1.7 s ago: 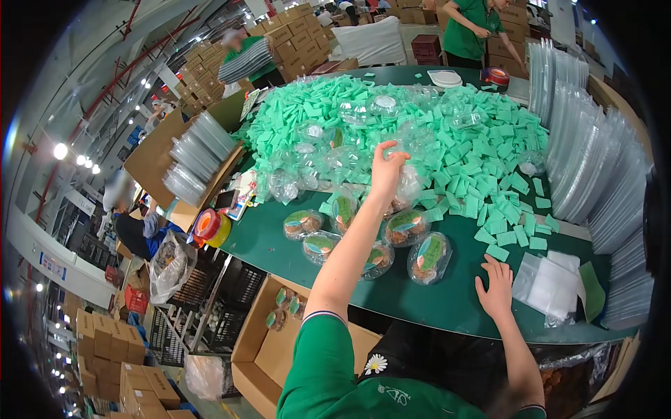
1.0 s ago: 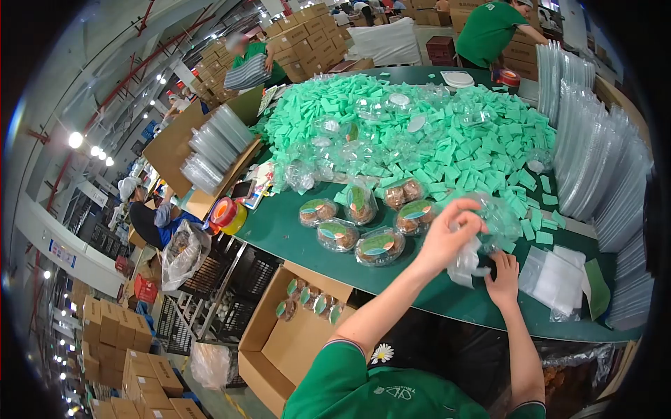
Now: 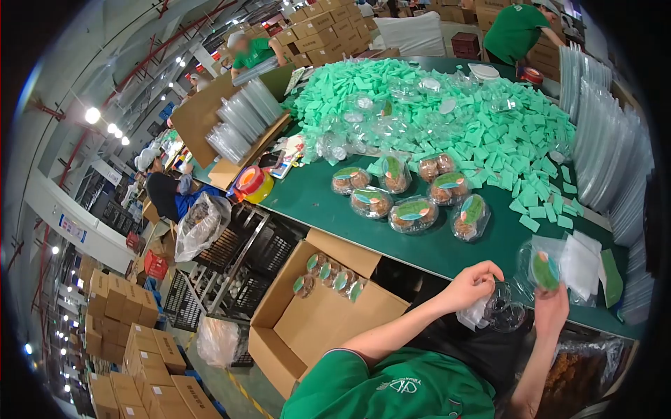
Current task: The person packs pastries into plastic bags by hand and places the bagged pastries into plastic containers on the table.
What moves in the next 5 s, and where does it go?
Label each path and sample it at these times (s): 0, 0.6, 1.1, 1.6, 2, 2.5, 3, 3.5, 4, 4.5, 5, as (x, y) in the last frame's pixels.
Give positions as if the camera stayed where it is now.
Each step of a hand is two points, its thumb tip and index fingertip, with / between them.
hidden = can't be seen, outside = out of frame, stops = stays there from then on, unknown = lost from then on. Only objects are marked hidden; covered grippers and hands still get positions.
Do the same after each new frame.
clear clamshell container with green label: (524, 285) (531, 298) (524, 305) (550, 245) (515, 255) (526, 268) (519, 286) (516, 240) stops
crumpled thin plastic bag: (474, 312) (465, 327) (467, 315) (457, 290) (463, 289) (475, 299) (481, 310) (497, 285) (490, 291) (502, 303) (497, 297)
left hand: (492, 285)/(499, 280) (496, 306)/(498, 301) (493, 293)/(492, 289) (470, 258)/(472, 255) (474, 256)/(476, 249) (486, 273)/(497, 259) (495, 285)/(502, 275) (506, 263)/(508, 255) (500, 263)/(501, 251) (507, 273)/(509, 266) (501, 272)/(503, 268)
right hand: (564, 278)/(556, 274) (573, 287)/(567, 283) (567, 297)/(562, 290) (558, 274)/(560, 268) (522, 283)/(524, 280) (561, 290)/(556, 286) (563, 290)/(559, 286) (543, 307)/(540, 303) (534, 305)/(532, 300) (510, 296)/(508, 303) (502, 301)/(512, 292)

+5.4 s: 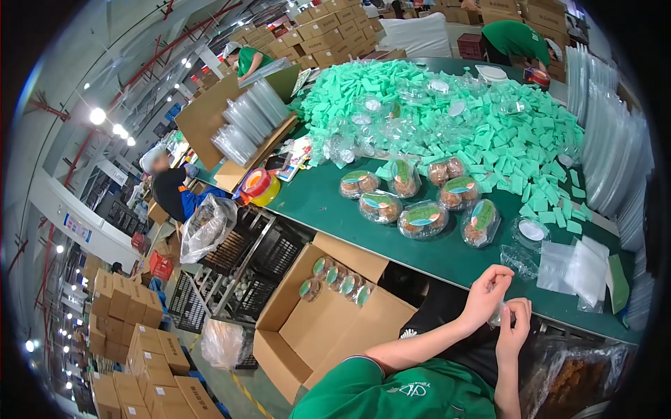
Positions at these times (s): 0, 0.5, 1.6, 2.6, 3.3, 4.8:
crumpled thin plastic bag: (502, 313) (500, 304) (512, 305) (534, 286) (531, 286) (521, 303)
left hand: (508, 277)/(511, 275) (499, 268)/(502, 264) (516, 308)/(524, 291) (532, 274)/(545, 262) (521, 275)/(527, 265) (516, 268)/(511, 274)
right hand: (504, 308)/(507, 312) (525, 307)/(519, 298) (519, 311)/(522, 311) (541, 295)/(545, 292) (539, 296)/(543, 295) (533, 300)/(527, 290)

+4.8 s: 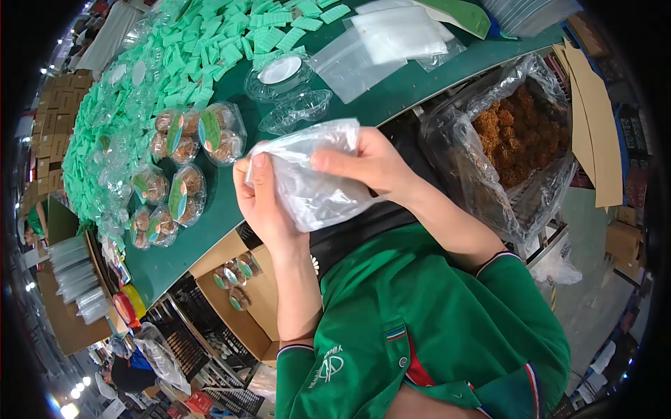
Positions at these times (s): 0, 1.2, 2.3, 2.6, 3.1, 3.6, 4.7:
crumpled thin plastic bag: (312, 174) (319, 140) (330, 159) (329, 162) (319, 168) (333, 169) (309, 174)
left hand: (256, 154)/(262, 165) (235, 186)/(229, 184) (321, 168)/(318, 162) (302, 173)/(299, 169) (294, 171)/(297, 156) (322, 173)/(326, 163) (288, 196)/(291, 187)
right hand: (317, 159)/(303, 151) (343, 123)/(341, 108) (326, 147)/(315, 141) (332, 139)/(323, 149) (326, 151)/(351, 160) (331, 149)/(323, 146) (318, 158)/(314, 157)

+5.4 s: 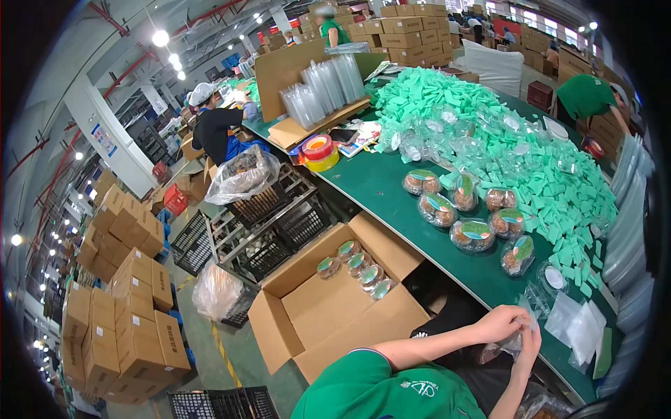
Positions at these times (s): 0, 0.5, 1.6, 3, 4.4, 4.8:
crumpled thin plastic bag: (518, 333) (522, 319) (520, 336) (527, 340) (519, 341) (527, 342)
left hand: (521, 323)/(524, 320) (516, 304)/(514, 303) (521, 325)/(520, 323) (528, 335)/(523, 333) (535, 337)/(529, 338) (530, 320)/(534, 313)
right hand: (526, 325)/(525, 316) (533, 332)/(535, 324) (531, 332)/(527, 332) (532, 340)/(533, 328) (521, 341)/(525, 333) (531, 350)/(534, 340)

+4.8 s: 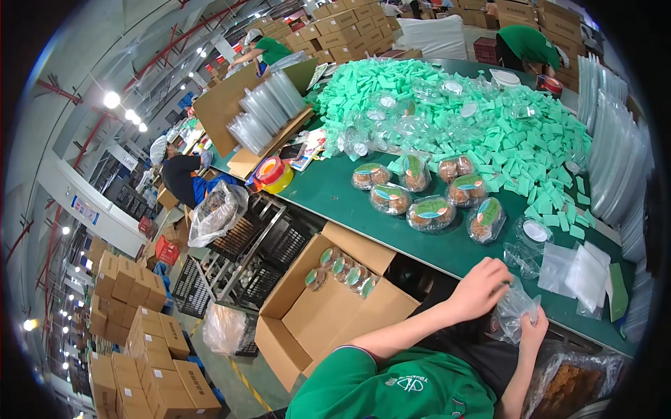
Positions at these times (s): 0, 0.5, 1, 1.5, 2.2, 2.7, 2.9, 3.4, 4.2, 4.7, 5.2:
crumpled thin plastic bag: (515, 310) (520, 320) (504, 324) (499, 321) (534, 339) (548, 415) outside outside outside outside outside
small clear plastic wrapper: hidden hidden hidden hidden hidden (565, 390) (561, 400) (561, 382) (560, 373) (580, 387) (578, 379)
left hand: (506, 290)/(508, 281) (513, 322)/(516, 316) (500, 332)/(502, 325) (511, 309)/(519, 298) (550, 325)/(539, 335) (561, 400)/(566, 389) (554, 410)/(560, 398) (557, 385)/(564, 378) (554, 380)/(558, 373) (589, 380)/(584, 385) (576, 385)/(583, 377)
right hand: (525, 316)/(526, 303) (523, 315)/(522, 306) (502, 325)/(501, 319) (486, 340)/(493, 340) (520, 349)/(520, 352) outside outside outside outside outside outside

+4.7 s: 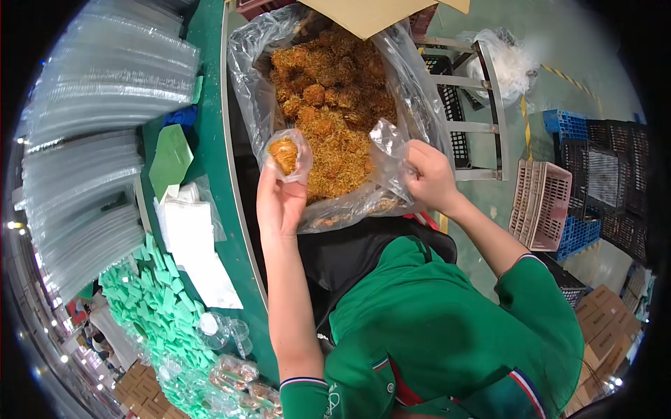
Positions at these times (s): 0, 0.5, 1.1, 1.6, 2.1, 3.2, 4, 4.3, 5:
crumpled thin plastic bag: (390, 155) (417, 166) (328, 240) (334, 221) (333, 246) (358, 302) (276, 338) (292, 327) (306, 316)
small clear plastic wrapper: (288, 155) (277, 212) (283, 208) (294, 214) (301, 219) (295, 272) (239, 354) (215, 373) (237, 336)
round golden-brown pastry: (283, 154) (275, 212) (284, 209) (296, 210) (301, 221) (300, 281) (240, 355) (214, 373) (237, 337)
left hand: (267, 154)/(282, 140) (285, 216)/(270, 191) (288, 215)/(273, 193) (319, 221)/(290, 188) (293, 212)/(298, 205) (279, 272)/(282, 266) (227, 367)/(218, 337) (215, 372)/(202, 359) (242, 329)/(227, 332)
right hand: (408, 169)/(411, 164) (425, 154)/(429, 152) (307, 224)/(305, 208) (309, 203)/(305, 197) (306, 244)/(295, 198) (318, 244)/(299, 302) (271, 343)/(252, 331) (282, 325)/(274, 324) (295, 313)/(289, 311)

